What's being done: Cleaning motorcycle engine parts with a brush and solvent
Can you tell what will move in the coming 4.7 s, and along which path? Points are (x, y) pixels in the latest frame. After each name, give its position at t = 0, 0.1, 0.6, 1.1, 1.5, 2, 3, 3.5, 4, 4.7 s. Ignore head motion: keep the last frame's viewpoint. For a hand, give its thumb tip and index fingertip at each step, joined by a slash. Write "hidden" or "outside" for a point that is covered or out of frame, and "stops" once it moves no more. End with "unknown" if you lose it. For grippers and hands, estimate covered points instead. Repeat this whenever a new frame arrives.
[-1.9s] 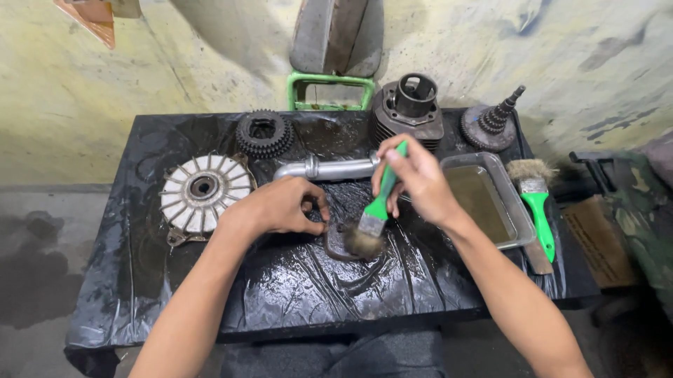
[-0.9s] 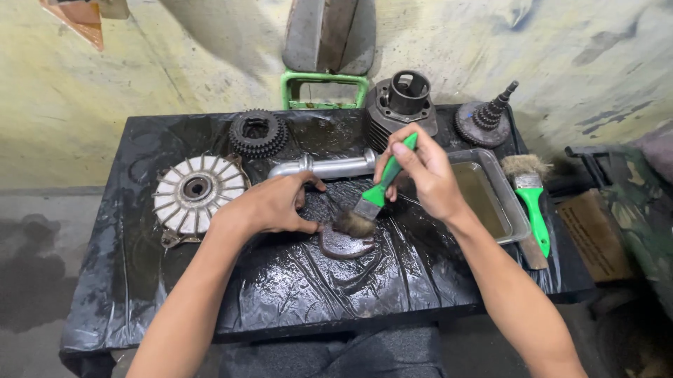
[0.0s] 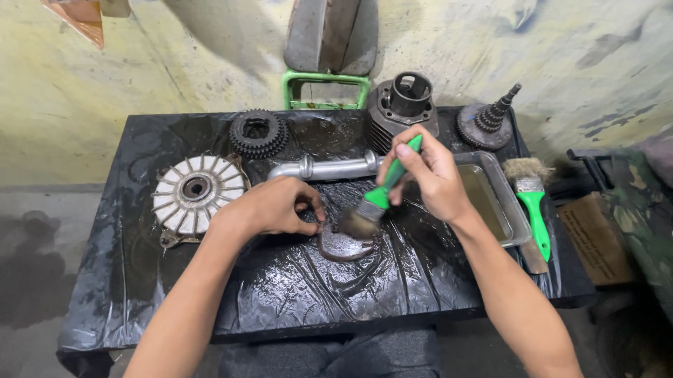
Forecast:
green-handled paintbrush with wet bristles: (380, 193) (379, 199) (376, 204) (386, 198) (382, 201) (385, 200) (388, 189) (372, 212) (355, 187) (335, 200)
left hand: (318, 231)/(320, 218) (318, 231)/(321, 218) (316, 230)/(320, 217) (318, 232)/(318, 216) (319, 232)/(319, 218) (319, 229)/(320, 216) (318, 231)/(319, 215) (318, 230)/(319, 213) (385, 283)/(372, 272) (419, 292)/(385, 252)
right hand: (401, 146)/(393, 152) (394, 151)/(388, 158) (390, 152)/(380, 158) (400, 146)/(388, 148) (397, 145)/(384, 146) (395, 147)/(382, 145) (404, 138)/(393, 135) (375, 160)/(364, 158) (382, 157)/(379, 143) (349, 168)/(344, 163)

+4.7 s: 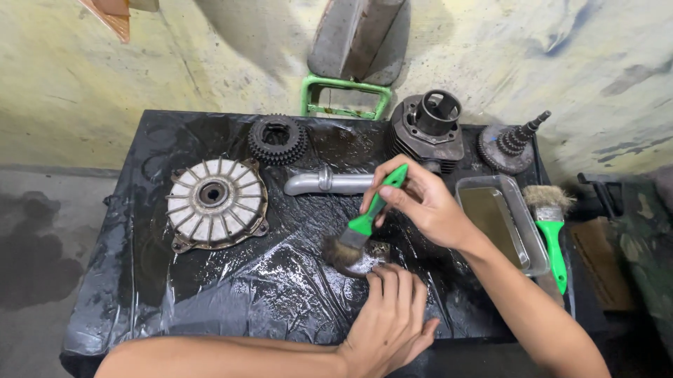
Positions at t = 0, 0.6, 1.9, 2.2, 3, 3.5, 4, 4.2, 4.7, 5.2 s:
green-handled paintbrush with wet bristles: (364, 222) (365, 213) (381, 197) (380, 200) (394, 216) (405, 215) (403, 213) (405, 214) (414, 216) (413, 218)
small rusty curved metal plate: (361, 258) (364, 254) (364, 253) (364, 255) (362, 252) (362, 250) (363, 250) (361, 249) (369, 251) (370, 245)
left hand: (438, 318)/(405, 274) (437, 300)/(417, 271) (436, 296)/(414, 272) (436, 297)/(413, 273) (435, 290)/(413, 272) (421, 287)/(412, 272) (434, 290)/(408, 275) (431, 288)/(409, 275) (404, 214)/(394, 210) (358, 250)/(358, 220)
right hand: (382, 191)/(376, 184) (392, 190)/(386, 178) (407, 178)/(403, 166) (409, 177)/(401, 165) (415, 177)/(408, 171) (416, 177)/(409, 169) (416, 172)/(406, 161) (417, 170)/(405, 164) (422, 173)/(411, 167) (425, 176)/(409, 165)

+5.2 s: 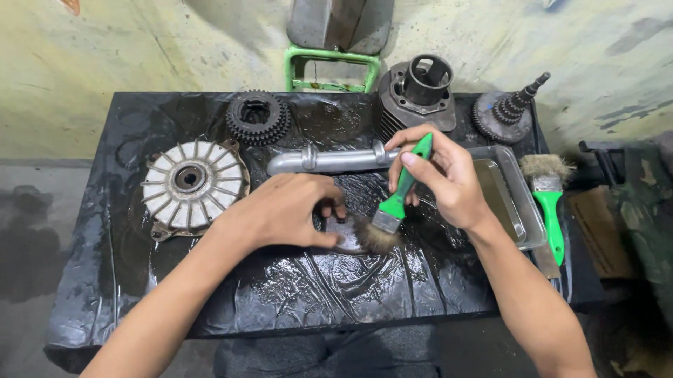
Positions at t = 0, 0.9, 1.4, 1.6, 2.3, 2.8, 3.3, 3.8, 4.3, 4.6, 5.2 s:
green-handled paintbrush with wet bristles: (395, 202) (388, 210) (397, 230) (376, 228) (382, 213) (406, 216) (389, 215) (399, 213) (386, 217) (418, 215) (410, 221)
small rusty curved metal plate: (350, 232) (333, 235) (329, 230) (330, 229) (342, 220) stops
left hand: (339, 238)/(341, 205) (340, 213)/(334, 207) (297, 239)/(314, 209) (306, 242)/(307, 220) (333, 246)/(331, 183) (334, 245)/(330, 193) (326, 245)/(332, 191) (334, 243)/(329, 194) (335, 244)/(329, 188) (336, 242)/(326, 193) (337, 244)/(327, 195)
right hand: (406, 156)/(390, 144) (415, 178)/(401, 157) (438, 216)/(437, 192) (417, 218)/(421, 194) (418, 192)/(421, 177) (441, 196)/(449, 186) (428, 194)/(433, 186) (428, 209)/(446, 199) (414, 221)/(428, 215) (444, 214)/(459, 214) (440, 210)/(459, 202)

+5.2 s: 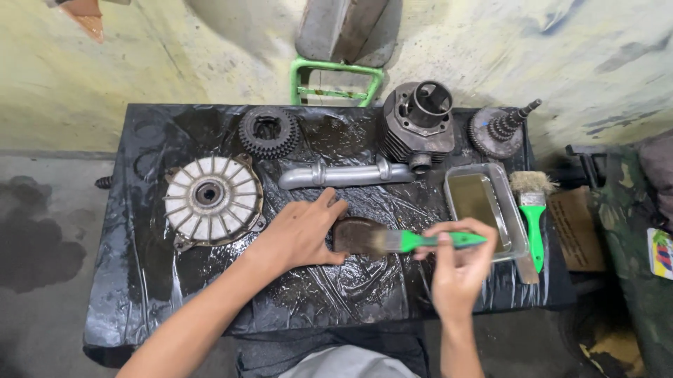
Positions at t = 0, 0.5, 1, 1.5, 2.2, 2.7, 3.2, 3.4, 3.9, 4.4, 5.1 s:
green-handled paintbrush with wet bristles: (415, 242) (429, 240) (406, 238) (395, 238) (383, 244) (390, 233) (391, 224) (386, 228) (384, 234) (392, 230) (389, 230)
left hand: (347, 256)/(339, 210) (347, 257)/(336, 209) (345, 256)/(340, 211) (345, 257)/(339, 209) (345, 257)/(338, 211) (347, 256)/(338, 211) (339, 261)/(338, 213) (338, 264)/(338, 211) (345, 256)/(334, 212) (347, 240)/(333, 203) (328, 225)/(335, 204)
right hand: (442, 233)/(458, 228) (452, 230)/(472, 224) (430, 232)/(443, 216) (416, 235)/(428, 218) (398, 250)/(405, 244) (416, 225)/(422, 218) (422, 209)/(423, 200) (416, 211)/(415, 202) (407, 228)/(409, 217) (417, 228)/(423, 219) (414, 224)/(417, 218)

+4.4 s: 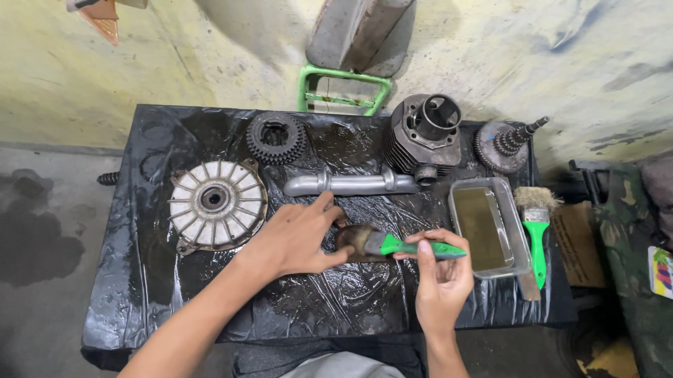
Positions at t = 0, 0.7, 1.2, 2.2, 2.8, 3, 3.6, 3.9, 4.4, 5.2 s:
green-handled paintbrush with wet bristles: (397, 245) (394, 245) (405, 237) (402, 244) (404, 247) (397, 248) (419, 246) (411, 244) (434, 250) (431, 240)
left hand: (351, 251)/(338, 213) (333, 236)/(341, 215) (338, 236)/(348, 214) (362, 269)/(377, 200) stops
right hand: (423, 244)/(429, 235) (420, 240)/(422, 233) (430, 237)/(440, 232) (419, 245)/(429, 236) (418, 251)/(430, 244) (415, 252)/(425, 246) (437, 247)/(450, 238) (429, 248)/(441, 239) (460, 245)/(470, 236) (458, 229)/(472, 226)

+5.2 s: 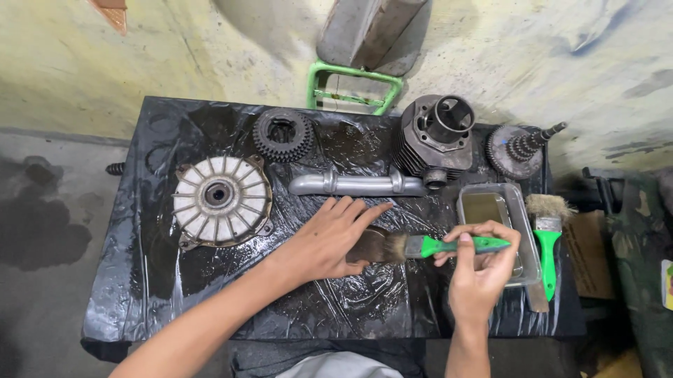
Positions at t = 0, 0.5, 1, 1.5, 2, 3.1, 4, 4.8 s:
right hand: (466, 235)/(482, 232) (466, 235)/(480, 234) (462, 238)/(481, 236) (454, 242)/(473, 235) (460, 242)/(480, 234) (452, 235)/(466, 225) (456, 234)/(469, 222) (466, 236)/(484, 228)

